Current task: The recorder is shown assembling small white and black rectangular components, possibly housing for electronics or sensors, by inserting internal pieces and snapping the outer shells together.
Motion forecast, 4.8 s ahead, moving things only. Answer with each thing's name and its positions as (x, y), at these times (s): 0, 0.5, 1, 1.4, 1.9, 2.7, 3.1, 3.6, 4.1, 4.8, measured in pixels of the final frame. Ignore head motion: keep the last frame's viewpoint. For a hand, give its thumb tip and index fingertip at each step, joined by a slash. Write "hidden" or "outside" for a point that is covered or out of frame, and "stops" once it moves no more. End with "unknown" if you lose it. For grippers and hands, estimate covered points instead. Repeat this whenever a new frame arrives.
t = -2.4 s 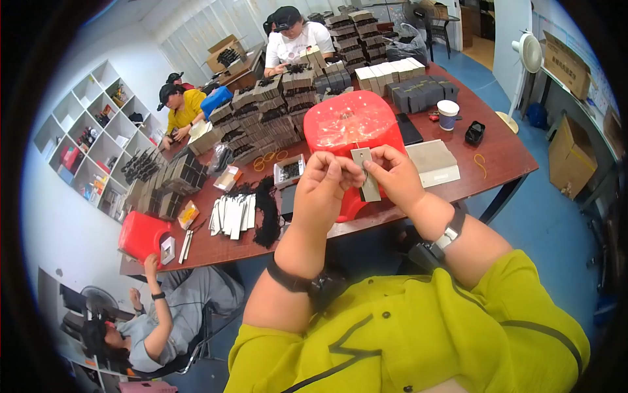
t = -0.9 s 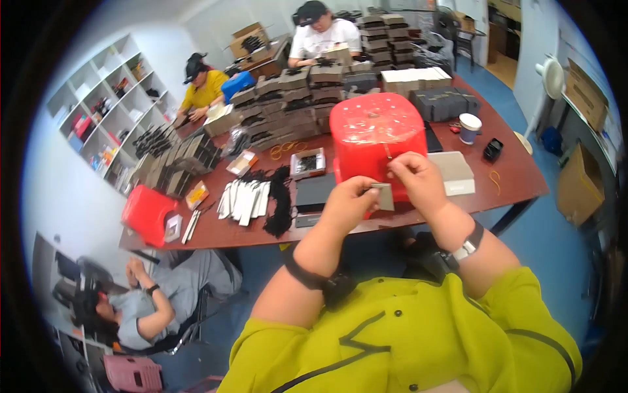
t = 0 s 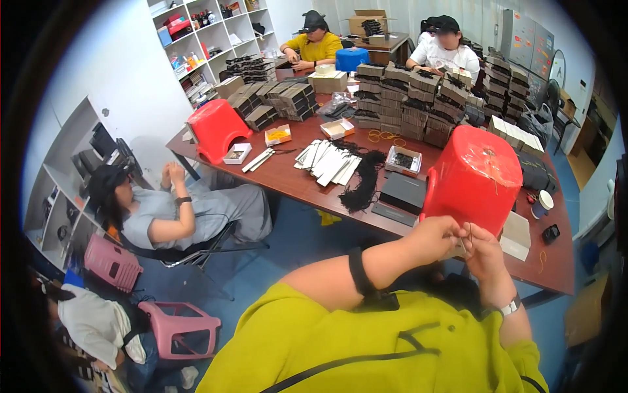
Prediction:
grey and black paper hang tag: (449, 249) (432, 264) (458, 247) (451, 244) (462, 251) (337, 160) (338, 170) (338, 170) hidden hidden
light grey card tag: (514, 249) (514, 249) (514, 249) (514, 249) (514, 249) (514, 249) (510, 246) (506, 247) (513, 241) (469, 244)
black card tag: (394, 213) (394, 213) (394, 213) (394, 213) (394, 213) (394, 213) (400, 216) (410, 206) (416, 189) hidden
black tag string: (468, 241) (460, 252) (468, 239) (469, 237) (412, 194) (346, 150) hidden hidden hidden hidden
left hand: (454, 238)/(454, 239) (455, 245)/(461, 238) (456, 262)/(469, 219) (445, 259)/(453, 237) (450, 262)/(455, 243) (341, 169)/(335, 156) (380, 221)/(386, 209) (391, 205)/(390, 199) (387, 196)/(392, 191) (454, 253)/(467, 237)
right hand: (474, 235)/(466, 230) (455, 249)/(449, 247) (481, 229)/(472, 229) (497, 224)/(487, 222) (508, 225)/(500, 221) (493, 256)/(490, 254) (511, 258)/(515, 250) (509, 258)/(513, 247) (513, 253)/(523, 239) (474, 258)/(479, 237)

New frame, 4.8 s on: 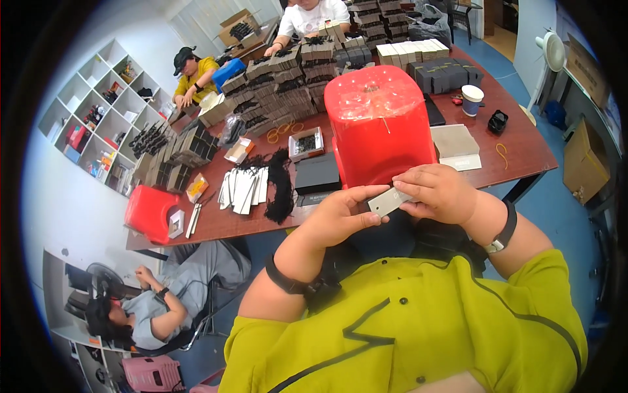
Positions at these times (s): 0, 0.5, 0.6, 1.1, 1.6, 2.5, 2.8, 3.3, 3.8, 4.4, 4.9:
light grey card tag: (390, 200) (398, 169) (399, 150) (408, 128) (390, 120) (372, 137) (392, 130) (392, 132) (387, 137) stops
black tag string: hidden hidden hidden hidden hidden (274, 195) (253, 176) (286, 144) hidden hidden (380, 197)
left hand: (379, 218)/(388, 190) (381, 176)/(389, 165) (380, 161)/(384, 154) (387, 139)/(390, 127) (383, 136)/(374, 124) (270, 194)/(270, 195) (247, 175)/(248, 176) (285, 139)/(284, 144) (305, 150)/(297, 149) (312, 149)/(313, 150) (376, 202)/(378, 199)
right hand: (408, 207)/(399, 186) (415, 179)/(410, 157) (416, 160)/(412, 139) (420, 138)/(417, 118) (405, 129)/(398, 106) (410, 132)/(402, 106) (406, 133)/(399, 107) (406, 133)/(400, 106) (406, 140)/(400, 111) (392, 162)/(391, 143) (382, 193)/(376, 192)

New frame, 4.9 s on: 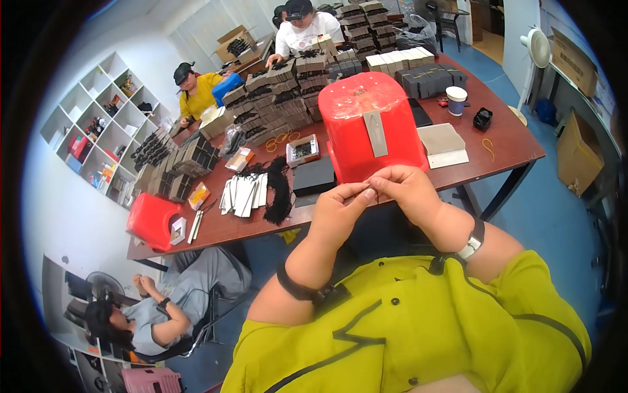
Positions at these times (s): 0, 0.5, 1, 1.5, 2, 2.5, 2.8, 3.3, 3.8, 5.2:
black tag string: (372, 187) (366, 182) (365, 199) (359, 192) (371, 203) stops
left hand: (368, 191)/(370, 190) (341, 184)/(344, 187) (356, 194)/(357, 196) (340, 190)/(341, 191) (369, 206)/(369, 201) (364, 201)/(360, 200) (368, 202)/(364, 202) (366, 202)/(362, 201) (369, 206)/(365, 207) (361, 197)/(364, 203)
right hand: (373, 182)/(368, 183) (387, 176)/(386, 179) (375, 198)/(368, 200) (381, 194)/(379, 198) (377, 200)/(377, 205) (378, 191)/(370, 181) (376, 196)/(367, 183) (376, 198)/(368, 184) (376, 199)/(369, 186) (376, 209)/(377, 205)

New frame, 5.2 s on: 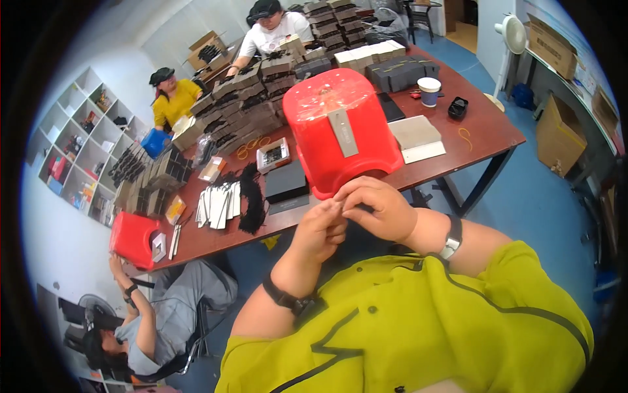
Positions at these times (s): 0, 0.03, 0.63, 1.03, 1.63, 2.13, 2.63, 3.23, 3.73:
black tag string: (341, 203) (343, 205) (351, 210) (358, 173) (345, 202) (346, 208) (351, 223) (341, 211) (349, 207)
left hand: (332, 201)/(337, 207) (335, 202)/(340, 207) (341, 206)/(340, 215) (311, 197)/(310, 202) (337, 212)/(337, 195) (337, 215)/(333, 193) (347, 224)/(348, 220) (337, 206)/(338, 210) (339, 208)/(339, 212)
right hand: (348, 213)/(349, 208) (349, 213)/(350, 208) (349, 213)/(339, 205) (406, 119)/(401, 124) (343, 211)/(344, 215) (348, 218)/(351, 223) (352, 229)/(356, 234) (344, 212)/(344, 218) (355, 201)/(356, 201)

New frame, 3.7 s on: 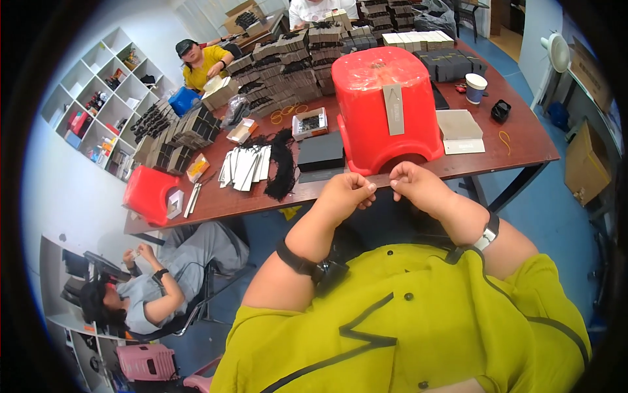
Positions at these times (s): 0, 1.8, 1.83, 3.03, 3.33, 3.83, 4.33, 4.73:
black tag string: (383, 187) (381, 192) (381, 192) (378, 173) (381, 179) (386, 194) (384, 189) (380, 180)
small black plastic string seal: hidden (380, 190) (380, 190) (374, 171) (380, 178) (387, 193) (384, 189) (385, 180)
left hand: (373, 186)/(372, 191) (377, 199)/(371, 194) (376, 199)/(371, 194) (373, 176)/(377, 174) (379, 185)/(379, 182) (378, 195)/(382, 189) (380, 194)/(380, 186) (377, 181)/(374, 175)
right hand: (390, 181)/(391, 182) (391, 194)/(394, 189) (390, 194)/(393, 189) (385, 178)/(372, 178) (391, 176)/(383, 179) (392, 201)/(394, 194) (391, 198)/(392, 191) (392, 176)/(391, 181)

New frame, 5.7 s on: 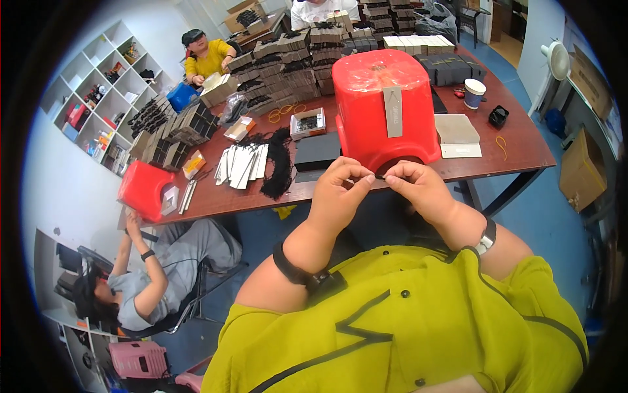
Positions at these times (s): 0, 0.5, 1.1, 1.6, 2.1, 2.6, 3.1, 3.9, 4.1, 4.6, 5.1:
light grey card tag: (394, 112) (394, 112) (394, 112) (394, 112) (393, 114) (399, 121) (370, 176) (388, 131) (380, 164) (385, 213) (380, 179)
black tag string: (380, 179) (374, 175) (377, 171) (377, 114) (376, 126) (382, 132) (386, 124) (398, 119) (390, 125) (390, 192) (409, 151)
left hand: (371, 178)/(370, 177) (358, 166)/(360, 167) (342, 158)/(344, 159) (347, 117)/(347, 119) (350, 149)/(350, 149) (359, 160)/(359, 159) (362, 163)/(363, 162) (368, 129)/(368, 128) (363, 141)/(363, 141) (384, 187)/(382, 180) (389, 189)/(380, 169)
right hand: (388, 180)/(385, 182) (390, 178)/(388, 183) (399, 165)/(395, 164) (400, 101)/(397, 92) (397, 102)/(399, 93) (406, 112)/(407, 106) (382, 151)/(380, 149) (425, 89)/(419, 92) (425, 110)/(409, 103) (388, 192)/(377, 186) (430, 130)/(426, 126)

